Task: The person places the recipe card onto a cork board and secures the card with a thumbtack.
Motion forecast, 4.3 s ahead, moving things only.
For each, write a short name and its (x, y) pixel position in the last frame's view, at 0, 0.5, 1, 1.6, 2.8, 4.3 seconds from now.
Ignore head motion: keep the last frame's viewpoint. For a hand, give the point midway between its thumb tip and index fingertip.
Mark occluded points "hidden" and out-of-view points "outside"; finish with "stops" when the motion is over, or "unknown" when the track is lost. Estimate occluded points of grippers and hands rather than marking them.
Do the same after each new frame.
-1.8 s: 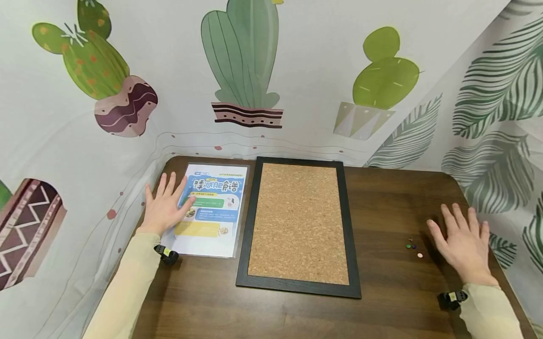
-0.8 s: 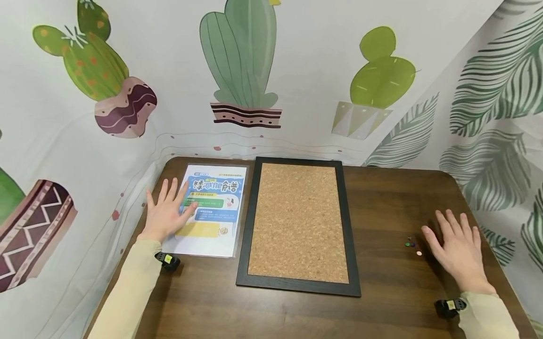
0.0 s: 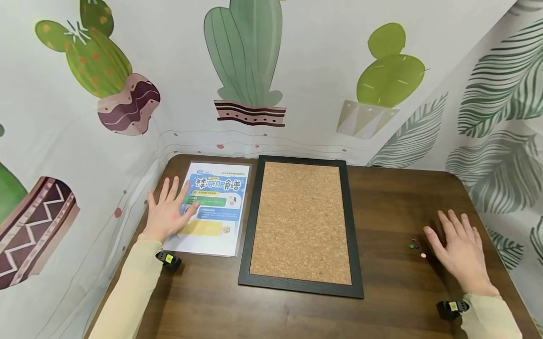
left hand: (194, 194) (194, 193) (189, 196) (181, 209) (176, 218) (171, 215)

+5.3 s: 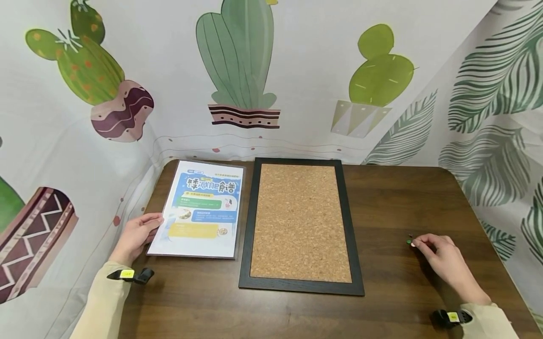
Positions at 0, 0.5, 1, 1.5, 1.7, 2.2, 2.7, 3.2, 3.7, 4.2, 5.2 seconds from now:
laminated recipe card: (199, 208) (202, 204) (215, 203) (233, 203) (244, 204) (262, 205) (279, 207) (289, 210) (295, 211) stops
pale pink thumbtack: (413, 244) (411, 240) (411, 240) (411, 239) (409, 238) (406, 236) (401, 234) (397, 233) (391, 231) (386, 231) (384, 229)
left hand: (164, 218) (167, 214) (180, 213) (195, 213) (205, 213) (223, 213) (241, 215) (253, 219) (259, 220) (263, 220) (264, 221)
right hand: (417, 245) (416, 241) (416, 239) (414, 237) (413, 237) (409, 236) (405, 233) (400, 233) (394, 231) (390, 231) (388, 230)

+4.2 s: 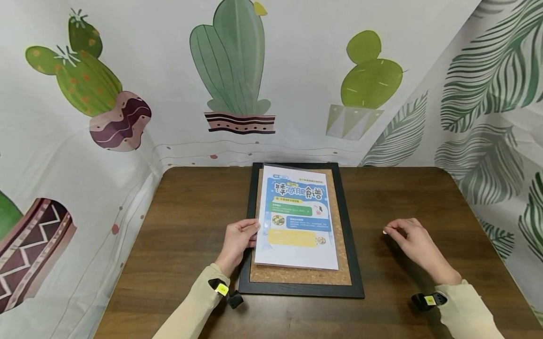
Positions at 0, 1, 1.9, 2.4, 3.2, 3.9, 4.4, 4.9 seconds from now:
pale pink thumbtack: (384, 232) (382, 230) (377, 229) (371, 226) (358, 219) (345, 209) (334, 202) (323, 194)
right hand: (388, 232) (386, 231) (380, 229) (373, 226) (361, 218) (347, 209) (336, 201) (324, 195)

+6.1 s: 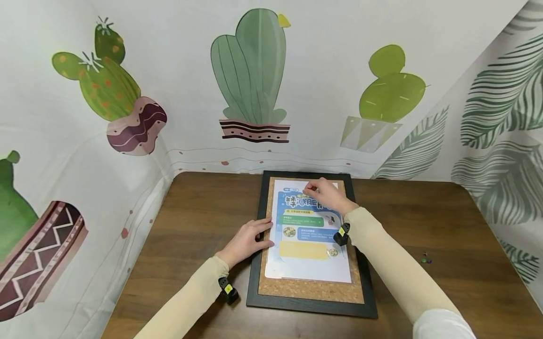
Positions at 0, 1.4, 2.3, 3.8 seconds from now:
pale pink thumbtack: (305, 192) (286, 184) (282, 182) (281, 182)
right hand: (305, 193) (288, 185) stops

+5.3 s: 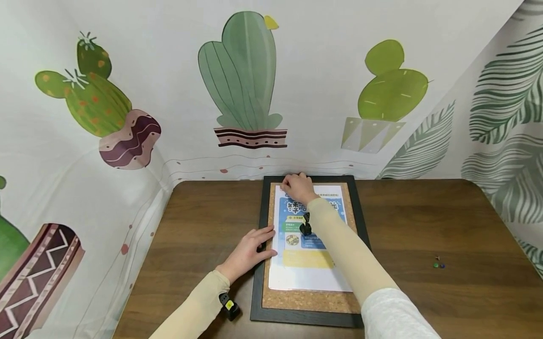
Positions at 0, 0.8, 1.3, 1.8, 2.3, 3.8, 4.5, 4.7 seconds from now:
right hand: (284, 188) (285, 188) (285, 187) (294, 187) (309, 190) (380, 219) (421, 233) (430, 239)

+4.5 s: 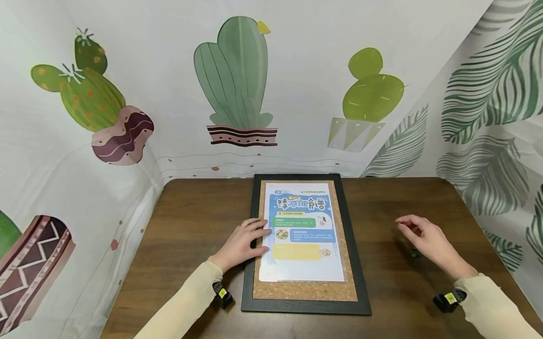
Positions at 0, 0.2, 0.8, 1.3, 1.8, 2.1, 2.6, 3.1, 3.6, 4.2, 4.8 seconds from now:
purple thumbtack: (414, 247) (414, 247) (414, 247) (413, 245) (415, 246) (415, 246) (415, 244) (404, 235) (389, 223) (376, 215) (365, 208)
right hand: (399, 225) (407, 230) (417, 246) (416, 248) (418, 249) (418, 248) (417, 245) (407, 235) (391, 222) (378, 213) (367, 206)

